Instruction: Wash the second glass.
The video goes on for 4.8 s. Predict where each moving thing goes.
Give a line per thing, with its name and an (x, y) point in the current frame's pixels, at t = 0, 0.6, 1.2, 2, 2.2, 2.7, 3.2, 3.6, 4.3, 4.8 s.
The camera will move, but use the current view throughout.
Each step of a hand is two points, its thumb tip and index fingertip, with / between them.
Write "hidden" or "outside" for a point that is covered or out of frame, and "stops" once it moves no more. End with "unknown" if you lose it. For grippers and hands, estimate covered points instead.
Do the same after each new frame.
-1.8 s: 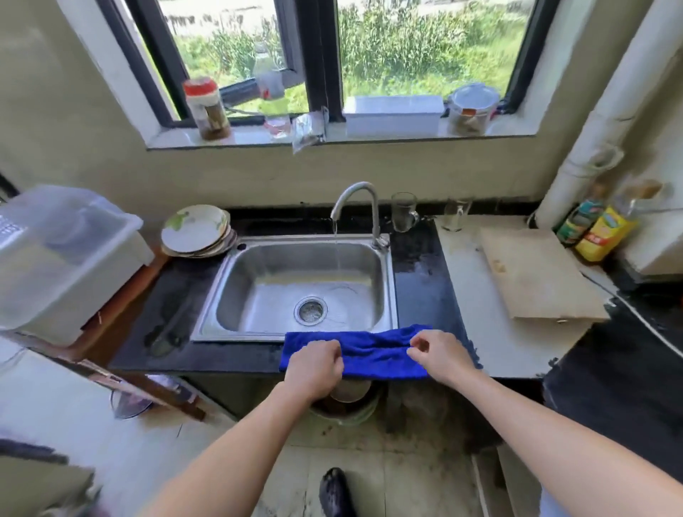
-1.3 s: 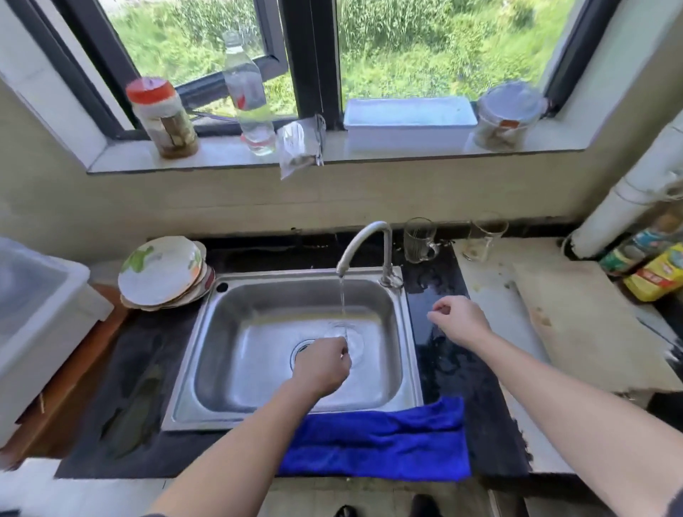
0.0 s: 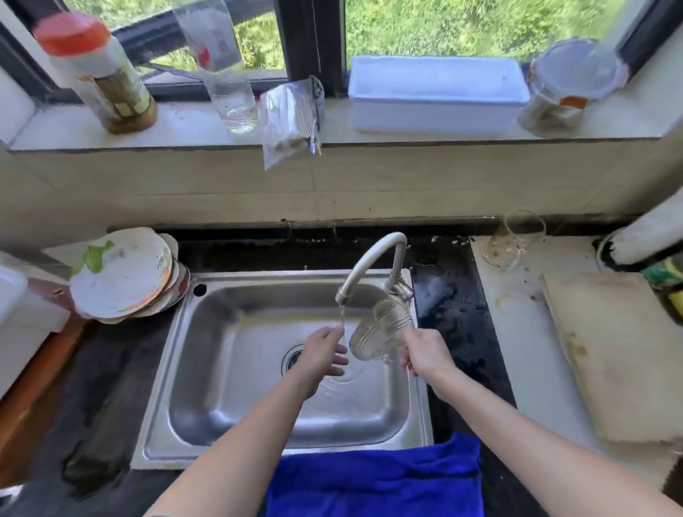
ribbed glass mug: (380, 332) (333, 343) (325, 326) (326, 319) (327, 321) (323, 321) (326, 323) (327, 333) (325, 330) (348, 305)
left hand: (342, 329)/(347, 338) (315, 325)/(335, 335) (323, 319)/(333, 329) (314, 310)/(330, 319) (321, 314)/(329, 327) (313, 305)/(334, 320) (320, 312)/(333, 330) (316, 305)/(324, 324) (304, 321)/(308, 323) (327, 304)/(319, 318)
right hand: (403, 335)/(392, 351) (347, 346)/(342, 358) (351, 319)/(354, 328) (355, 320)/(358, 328) (348, 311)/(364, 321) (349, 322)/(354, 333) (350, 319)/(356, 329) (355, 329)/(354, 340) (351, 317)/(349, 324) (367, 292)/(364, 295)

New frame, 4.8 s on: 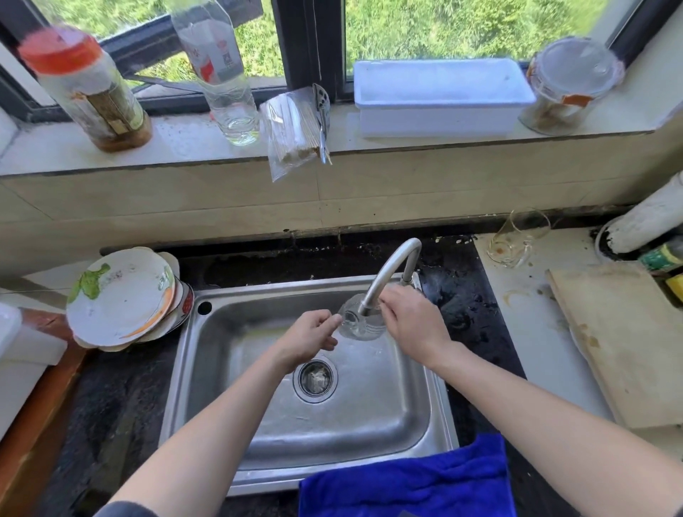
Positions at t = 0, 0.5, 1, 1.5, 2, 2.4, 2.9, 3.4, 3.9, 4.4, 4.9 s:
ribbed glass mug: (363, 317) (354, 301) (351, 305) (360, 316) (338, 317) (343, 326) (345, 330) (343, 332) (334, 337) (334, 333) (339, 339)
left hand: (341, 317)/(334, 332) (340, 308)/(334, 322) (333, 307)/(322, 323) (341, 314)/(325, 329) (319, 299)/(336, 316) (331, 311)/(335, 317) (333, 311)/(346, 322) (334, 313)/(343, 319) (327, 321)/(336, 329) (319, 313)/(337, 321) (332, 319)/(346, 329)
right hand: (381, 303)/(378, 305) (369, 329)/(345, 304) (360, 335)/(342, 314) (373, 338)/(356, 327) (333, 342)/(332, 340) (371, 347)/(342, 336) (363, 355)/(344, 336) (364, 344)/(344, 334) (370, 357)/(348, 353) (373, 358)/(347, 342) (359, 354)/(345, 348)

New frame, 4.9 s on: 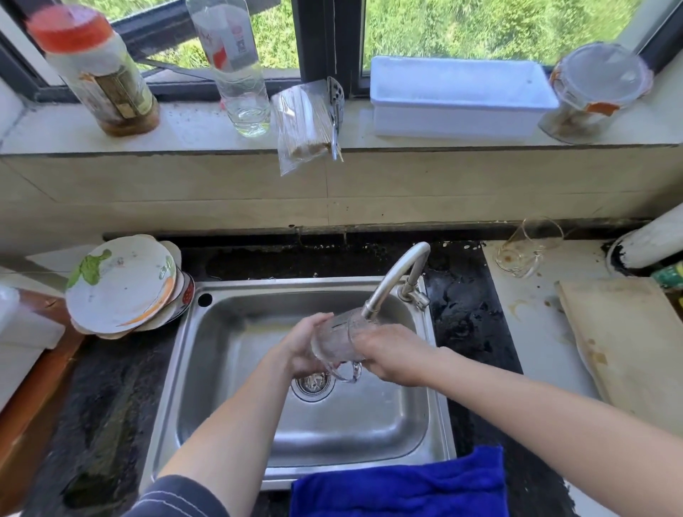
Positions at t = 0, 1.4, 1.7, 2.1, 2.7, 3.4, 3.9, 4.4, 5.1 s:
ribbed glass mug: (343, 338) (372, 340) (400, 338) (379, 334) (369, 331) (362, 307) (376, 338) (365, 340) (356, 326)
left hand: (336, 317)/(349, 329) (346, 315)/(355, 331) (380, 313)/(382, 325) (369, 297)/(373, 302) (341, 303)/(358, 318) (336, 309)/(346, 315) (340, 325)/(346, 317) (334, 328)/(334, 319) (336, 294)/(348, 310)
right hand: (361, 355)/(348, 347) (361, 313)/(371, 300) (394, 304)/(415, 287) (373, 297)/(366, 304) (381, 296)/(379, 305) (380, 291)/(371, 295) (373, 316)/(374, 296) (356, 327)/(361, 312) (339, 315)/(355, 287)

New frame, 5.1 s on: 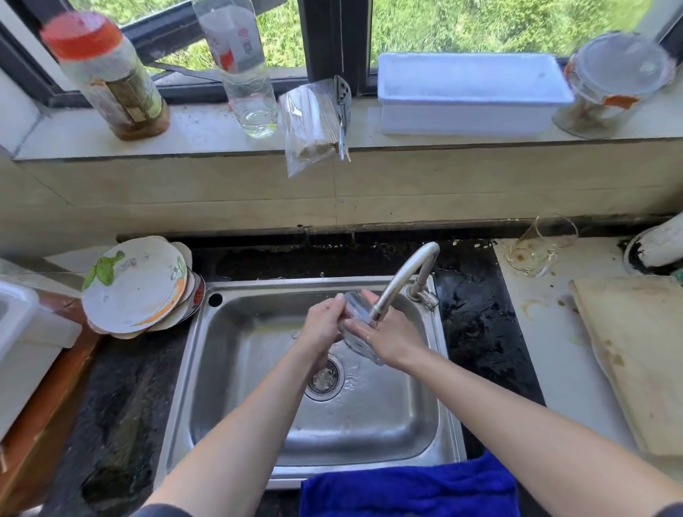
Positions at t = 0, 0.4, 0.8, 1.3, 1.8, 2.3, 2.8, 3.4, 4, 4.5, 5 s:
ribbed glass mug: (363, 328) (381, 347) (367, 332) (383, 331) (370, 335) (353, 340) (354, 330) (398, 313) (376, 332) (370, 319) (357, 318)
left hand: (342, 296)/(354, 313) (355, 307)/(360, 322) (339, 306)/(342, 320) (348, 296)/(353, 315) (349, 299)/(359, 308) (334, 301)/(342, 317) (326, 301)/(332, 313) (374, 316)/(382, 320) (358, 326)/(357, 319) (346, 324)/(350, 327) (343, 343)/(343, 338)
right hand: (345, 317)/(361, 289) (359, 311)/(354, 309) (366, 316)/(358, 328) (380, 294)/(366, 310) (385, 302)/(382, 316) (352, 320)/(355, 330) (356, 310)/(349, 312) (382, 331)/(410, 287) (369, 352)/(380, 317) (419, 304)/(425, 294) (428, 293)/(429, 292)

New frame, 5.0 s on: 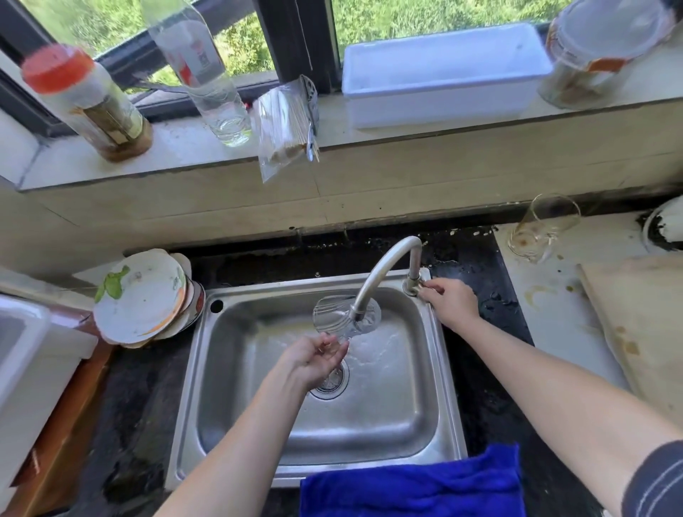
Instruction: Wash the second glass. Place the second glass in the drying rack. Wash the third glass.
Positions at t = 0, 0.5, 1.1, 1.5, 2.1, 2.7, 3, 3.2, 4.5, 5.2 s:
ribbed glass mug: (346, 317) (334, 338) (330, 355) (380, 391) outside hidden hidden hidden hidden hidden
left hand: (333, 343)/(331, 339) (322, 360)/(321, 355) (305, 364)/(304, 369) (353, 356)/(351, 373) outside unknown
right hand: (420, 287)/(422, 286) (327, 351)/(340, 319) (330, 386)/(335, 328) (376, 405)/(403, 378) outside unknown

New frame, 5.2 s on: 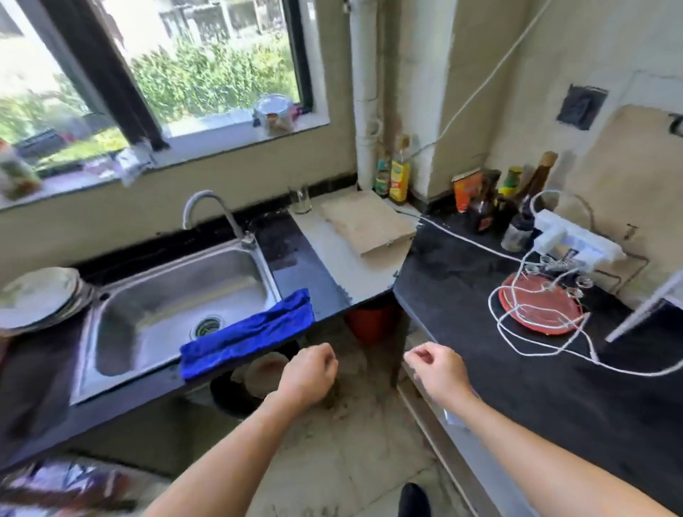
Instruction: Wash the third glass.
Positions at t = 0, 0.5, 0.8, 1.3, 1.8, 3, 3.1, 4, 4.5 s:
smooth clear glass mug: (300, 198) (300, 198) (300, 198) (300, 198) (300, 198) (232, 243) (223, 262) (202, 263) (203, 258)
left hand: (334, 357)/(335, 361) (244, 283)/(246, 288) (201, 241)/(201, 244) (195, 217)/(202, 224) (194, 218)/(203, 223) (214, 268)/(224, 273) (206, 273)/(219, 275) (192, 265)/(202, 264) (191, 259)/(201, 263)
right hand: (406, 354)/(409, 365) (294, 279)/(297, 286) (262, 245)/(263, 254) (254, 233)/(252, 242) (249, 232)/(252, 242) (234, 235)/(232, 239) (218, 247)/(217, 251) (215, 247)/(214, 250) (213, 249)/(214, 252)

